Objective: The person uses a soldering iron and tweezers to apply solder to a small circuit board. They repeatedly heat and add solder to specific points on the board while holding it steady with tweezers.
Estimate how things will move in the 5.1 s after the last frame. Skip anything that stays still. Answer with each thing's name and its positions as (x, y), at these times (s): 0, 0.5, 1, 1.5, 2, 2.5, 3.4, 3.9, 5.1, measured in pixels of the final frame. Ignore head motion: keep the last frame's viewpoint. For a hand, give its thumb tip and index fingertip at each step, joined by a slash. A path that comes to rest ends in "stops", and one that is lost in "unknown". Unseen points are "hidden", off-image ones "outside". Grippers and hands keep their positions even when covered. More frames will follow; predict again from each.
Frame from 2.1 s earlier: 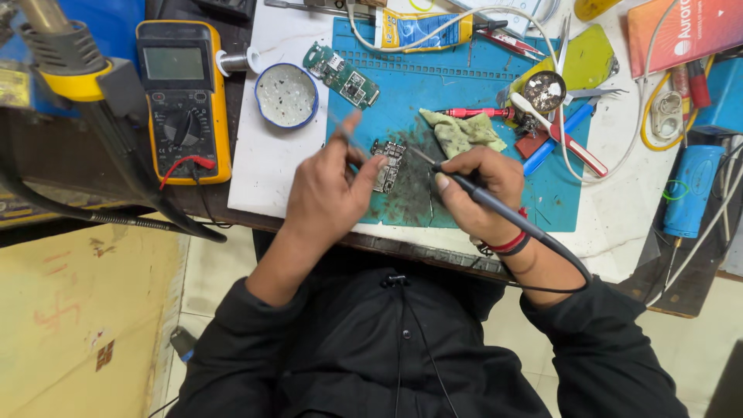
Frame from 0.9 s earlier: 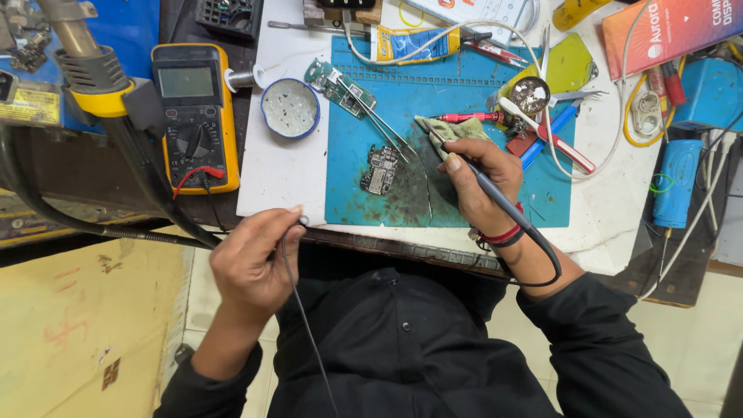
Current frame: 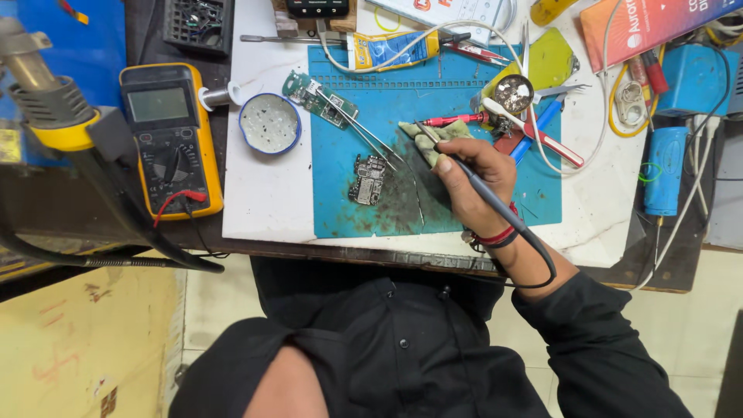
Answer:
grey soldering iron: (483, 189) (486, 154) (488, 154) (499, 149) (499, 155) (499, 154) (492, 153) (467, 151) (429, 169)
metal tweezers: (362, 131) (362, 131) (362, 131) (362, 131) (362, 131) (362, 131) (313, 178) (312, 211) (322, 164)
right hand: (445, 161)/(445, 148) (446, 127)/(446, 112) (446, 128)/(450, 112) (460, 127)/(465, 110) (460, 134)/(465, 117) (463, 129)/(474, 112) (455, 134)/(453, 106) (431, 134)/(439, 115) (390, 154)/(392, 143)

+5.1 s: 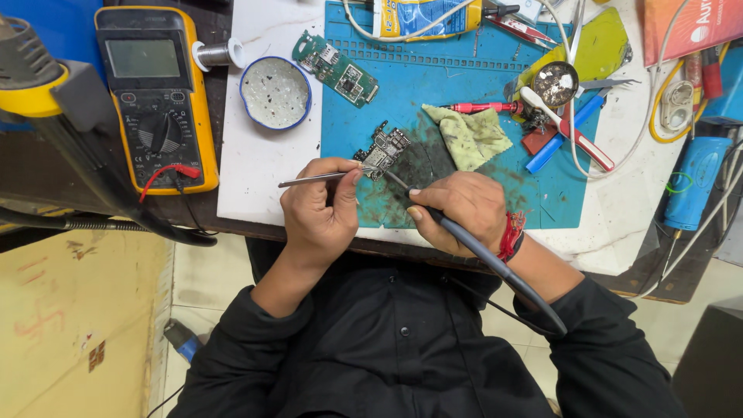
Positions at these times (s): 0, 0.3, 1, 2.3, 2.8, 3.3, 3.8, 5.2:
grey soldering iron: (459, 232) (442, 228) (438, 232) (436, 238) (437, 234) (445, 239) (446, 261) (445, 291)
metal tweezers: (325, 176) (320, 176) (319, 177) (320, 179) (319, 180) (312, 161) (281, 187) (281, 187)
small dark circuit board: (383, 150) (383, 150) (383, 150) (383, 150) (383, 150) (383, 150) (392, 162) (382, 176)
left hand: (356, 169)/(352, 165) (347, 167)/(344, 163) (343, 170)/(339, 166) (343, 177)/(339, 173) (342, 179)/(336, 174) (311, 195)/(304, 188) (393, 259)/(380, 219) outside
right hand: (413, 204)/(418, 195) (398, 202)/(402, 191) (395, 203)/(397, 194) (395, 209)/(396, 201) (397, 206)/(398, 195) (410, 209)/(413, 191) (423, 228)/(417, 211) (413, 256)/(418, 240)

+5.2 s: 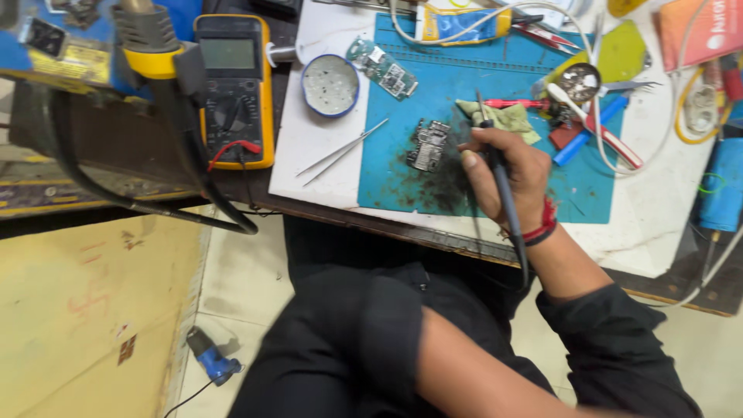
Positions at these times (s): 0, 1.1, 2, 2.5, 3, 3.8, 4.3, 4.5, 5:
grey soldering iron: (502, 182) (486, 157) (534, 136) (526, 150) (509, 129) (492, 129) stops
left hand: outside (313, 135)/(316, 111) (464, 160)/(502, 136) (424, 141)/(421, 77) (426, 119)/(417, 57) stops
right hand: (471, 151)/(477, 131) (456, 128)/(464, 115) (512, 104)/(538, 84) (492, 117)/(494, 113) (468, 99)/(473, 104) (454, 103)/(462, 102) stops

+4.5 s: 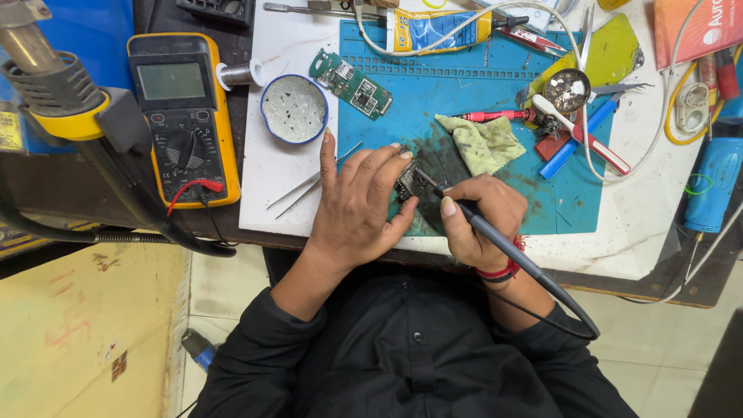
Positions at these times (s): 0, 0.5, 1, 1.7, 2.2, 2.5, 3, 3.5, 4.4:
grey soldering iron: (488, 230) (489, 230) (491, 231) (514, 219) (498, 229) (491, 226) stops
left hand: (415, 201)/(403, 154) (416, 199)/(406, 153) (417, 200)/(406, 154) (410, 198)/(413, 153) (412, 202)/(400, 173) stops
right hand: (446, 198)/(454, 196) (448, 198)/(456, 196) (448, 198)/(457, 196) (474, 192)/(478, 185) (456, 195)/(463, 201) (451, 195)/(457, 198) stops

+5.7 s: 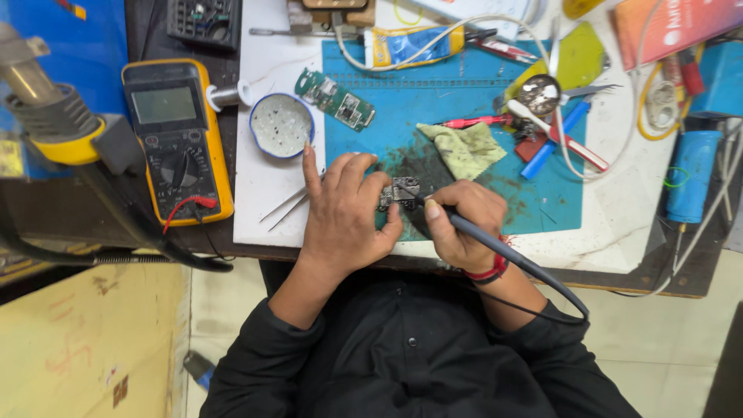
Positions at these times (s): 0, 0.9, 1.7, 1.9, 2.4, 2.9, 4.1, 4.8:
grey soldering iron: (471, 230) (523, 365) (517, 259) (518, 258) (510, 251) (501, 248) (498, 244) (495, 243)
small dark circuit board: (399, 192) (416, 312) (423, 232) (420, 225) (420, 219) (409, 217) (407, 212) (407, 211)
left hand: (396, 207)/(384, 181) (398, 321)/(406, 300) (431, 251)/(413, 203) (427, 245)/(409, 192) (426, 240)/(410, 186) (415, 236)/(399, 185) (415, 229)/(398, 182) (414, 229)/(399, 181)
right hand: (430, 200)/(435, 203) (483, 337)/(482, 327) (475, 230)/(479, 224) (472, 230)/(476, 232) (465, 224)/(469, 228) (453, 219)/(458, 224) stops

